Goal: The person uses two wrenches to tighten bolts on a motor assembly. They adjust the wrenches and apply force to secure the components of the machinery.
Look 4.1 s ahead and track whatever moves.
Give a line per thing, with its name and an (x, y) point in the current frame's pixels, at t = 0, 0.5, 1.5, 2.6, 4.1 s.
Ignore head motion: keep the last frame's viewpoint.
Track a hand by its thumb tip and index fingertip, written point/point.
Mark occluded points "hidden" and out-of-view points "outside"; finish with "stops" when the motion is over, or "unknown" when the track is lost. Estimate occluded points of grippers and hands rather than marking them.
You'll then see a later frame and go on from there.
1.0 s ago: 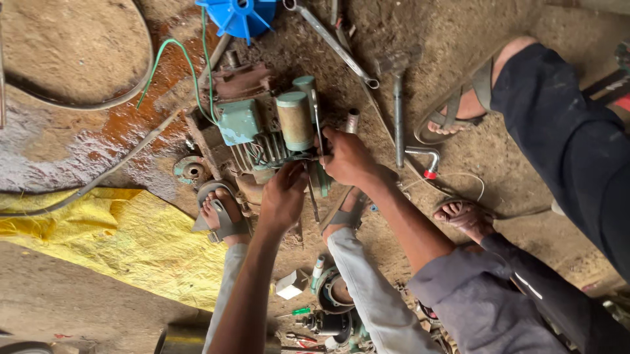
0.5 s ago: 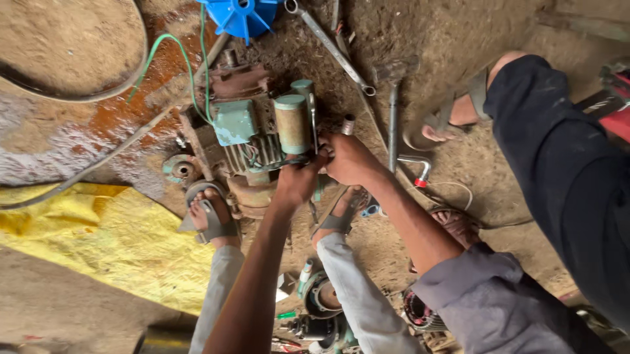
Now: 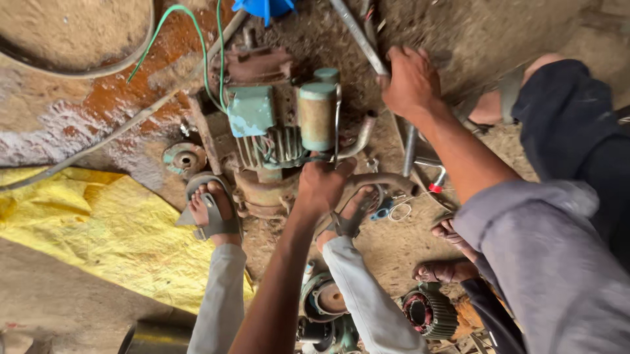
large double-ended ring wrench: (356, 34) (405, 74) (365, 152) (365, 183) (352, 179)
left hand: (353, 155)/(339, 146) (355, 170)/(340, 148) (360, 175)/(344, 153) (334, 180)/(329, 154) (333, 187)/(312, 164)
right hand: (382, 75)/(393, 59) (420, 107)/(425, 98) (397, 210)/(397, 157) (341, 209)/(351, 200) (335, 210)/(343, 202)

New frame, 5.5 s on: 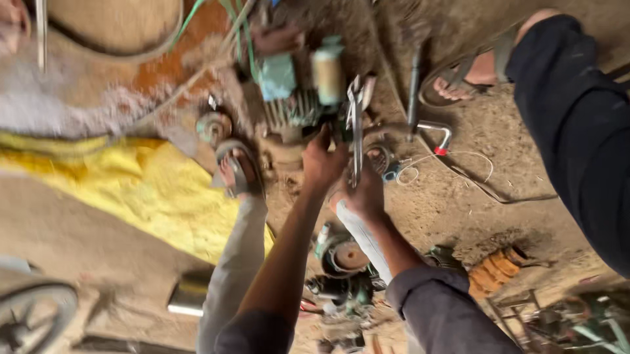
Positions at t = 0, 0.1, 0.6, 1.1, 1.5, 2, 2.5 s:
large double-ended ring wrench: (356, 135) (357, 135) (360, 134) (358, 140) (393, 138) (333, 180) hidden
small silver wrench: (349, 108) (350, 110) (338, 102) (342, 106) (341, 96) stops
left hand: (344, 139)/(330, 125) (340, 141)/(324, 124) (329, 139)/(317, 121) (330, 138)/(315, 118) (321, 134)/(314, 121) (339, 149)/(315, 123) (337, 140)/(311, 123)
right hand: (346, 173)/(349, 160) (346, 170)/(350, 160) (361, 183)/(359, 174) (362, 172)/(355, 177) (389, 193)/(387, 204) (331, 196)/(334, 200) (344, 69)/(348, 69)

